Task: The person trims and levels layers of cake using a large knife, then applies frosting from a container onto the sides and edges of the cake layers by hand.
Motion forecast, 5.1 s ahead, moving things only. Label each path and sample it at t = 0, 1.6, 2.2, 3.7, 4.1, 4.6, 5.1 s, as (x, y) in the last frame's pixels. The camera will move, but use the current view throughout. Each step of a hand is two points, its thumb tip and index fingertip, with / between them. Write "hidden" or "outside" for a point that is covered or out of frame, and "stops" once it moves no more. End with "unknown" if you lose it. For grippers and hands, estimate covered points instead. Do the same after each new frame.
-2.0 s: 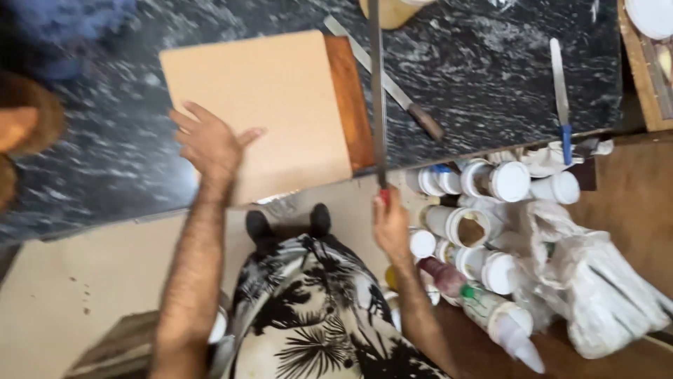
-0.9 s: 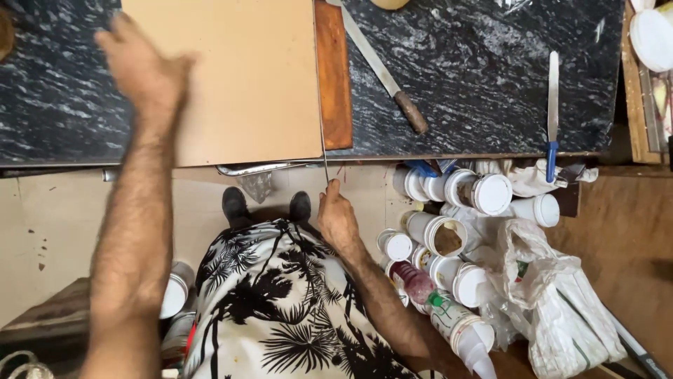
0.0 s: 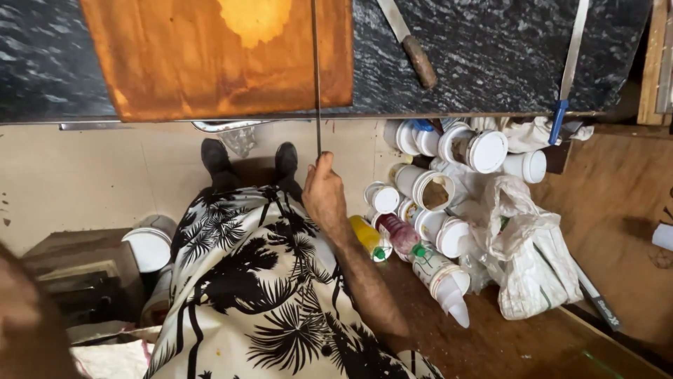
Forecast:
large square sponge cake: (223, 37) (223, 37) (223, 37) (223, 37) (130, 18) (92, 28) (93, 33)
narrow sponge cake strip: hidden hidden hidden (324, 51) (310, 14) stops
long red-handled knife: (316, 63) (309, 90) (308, 89) (297, 72) (286, 23) (279, 15) (260, 14)
right hand: (312, 166)/(321, 162) (305, 150)/(317, 143) (306, 157)/(316, 152) (293, 164)/(303, 156) (298, 134)/(305, 132) (294, 131)/(307, 123) (284, 128)/(298, 121)

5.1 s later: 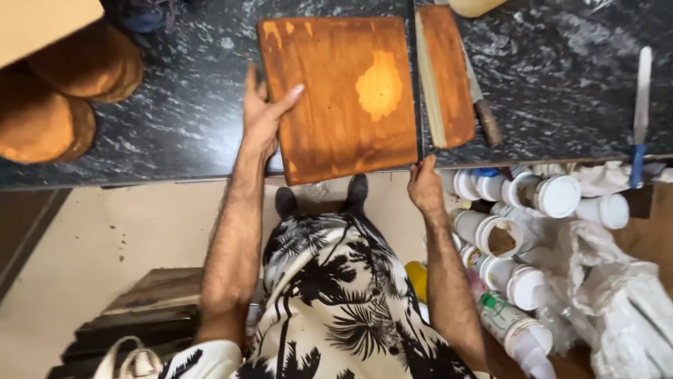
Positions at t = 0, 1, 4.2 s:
large square sponge cake: (340, 97) (344, 83) (321, 105)
long red-handled knife: (415, 79) (429, 90) (427, 84)
left hand: (295, 96)/(263, 67) (284, 61)/(257, 33) (301, 42)/(280, 24)
right hand: (414, 165)/(425, 159) (430, 187)/(432, 185) (421, 179)/(434, 164)

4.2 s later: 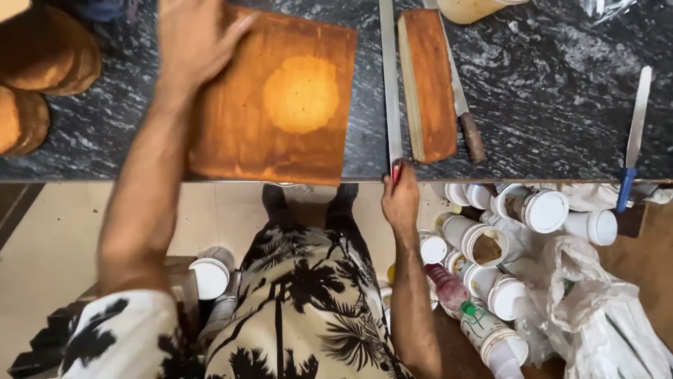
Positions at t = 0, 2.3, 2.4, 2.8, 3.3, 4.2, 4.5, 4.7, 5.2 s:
large square sponge cake: (271, 97) (260, 79) (250, 75) (245, 79) (141, 70) (177, 125) (175, 151) stops
narrow sponge cake strip: (428, 86) (428, 86) (428, 86) (428, 86) (428, 86) (428, 86) (390, 66) (359, 67) (289, 102)
long red-handled knife: (390, 74) (355, 93) (344, 90) (350, 161) (321, 93) (349, 92) (508, 81) (447, 119) (376, 172)
right hand: (386, 176)/(400, 160) (370, 194)/(374, 171) (364, 192)/(367, 169) (350, 196)/(353, 176) (346, 190)/(353, 176) (367, 199)/(372, 201) (448, 213)/(442, 222) (440, 236)/(436, 245) (425, 207)/(431, 211)

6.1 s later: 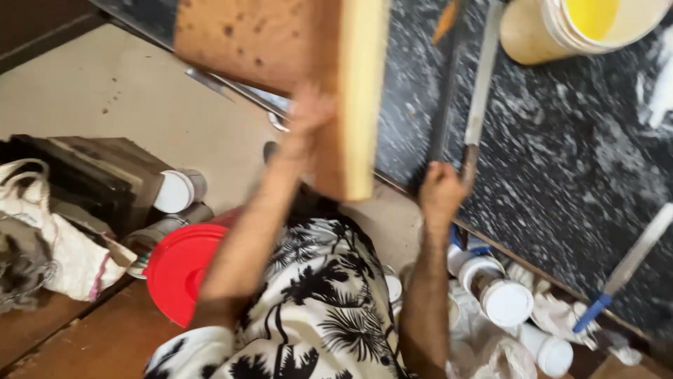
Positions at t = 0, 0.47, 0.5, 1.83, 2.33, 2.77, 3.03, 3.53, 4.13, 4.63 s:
narrow sponge cake strip: (347, 89) (413, 78) (415, 81) (423, 135) stops
long red-handled knife: (447, 79) (418, 133) (418, 137) (421, 136) (425, 135) (422, 132) (421, 137) (422, 129) (408, 144) (512, 106)
thin pale cake slice: hidden hidden hidden hidden hidden hidden (427, 131) (423, 120) (509, 71) (509, 71)
left hand: (326, 107)/(323, 81) (417, 105)/(406, 64) (418, 105)/(410, 65) (428, 89)/(425, 82) unknown
right hand: (435, 165)/(436, 174) (396, 213)/(404, 203) (395, 215)/(406, 203) (397, 207)/(404, 208) (405, 179)/(417, 175) (400, 177)/(409, 177) (394, 196)/(407, 194) (391, 172)/(402, 170) (375, 232)/(383, 231) (568, 223)/(599, 235)

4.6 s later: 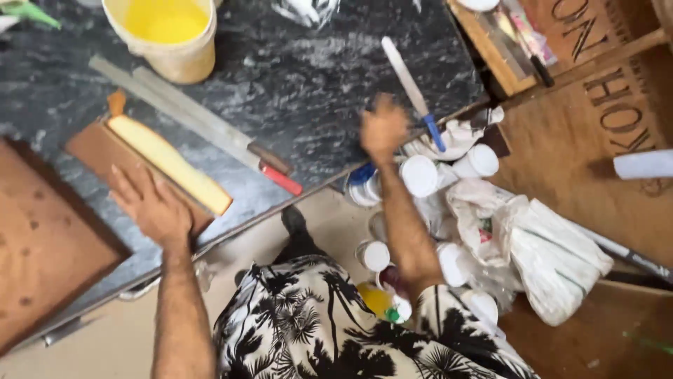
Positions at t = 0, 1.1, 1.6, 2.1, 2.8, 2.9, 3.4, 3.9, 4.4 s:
large square sponge cake: (37, 247) (37, 247) (37, 247) (49, 225) (65, 198) (65, 200) (74, 196) (78, 193) (68, 197)
blue-handled icing spatula: (411, 89) (424, 86) (405, 91) (53, 195) outside outside (63, 215) (67, 190) (22, 172)
left hand: (162, 182)/(143, 163) (188, 162)/(164, 147) (211, 156)/(168, 132) unknown
right hand: (362, 115)/(381, 100) (419, 142)/(419, 120) (427, 141)/(428, 121) (193, 207)/(181, 182) (134, 179)/(121, 155) (125, 183)/(109, 159) (183, 224)/(170, 202) (195, 212)/(175, 191) (148, 174)/(120, 148)

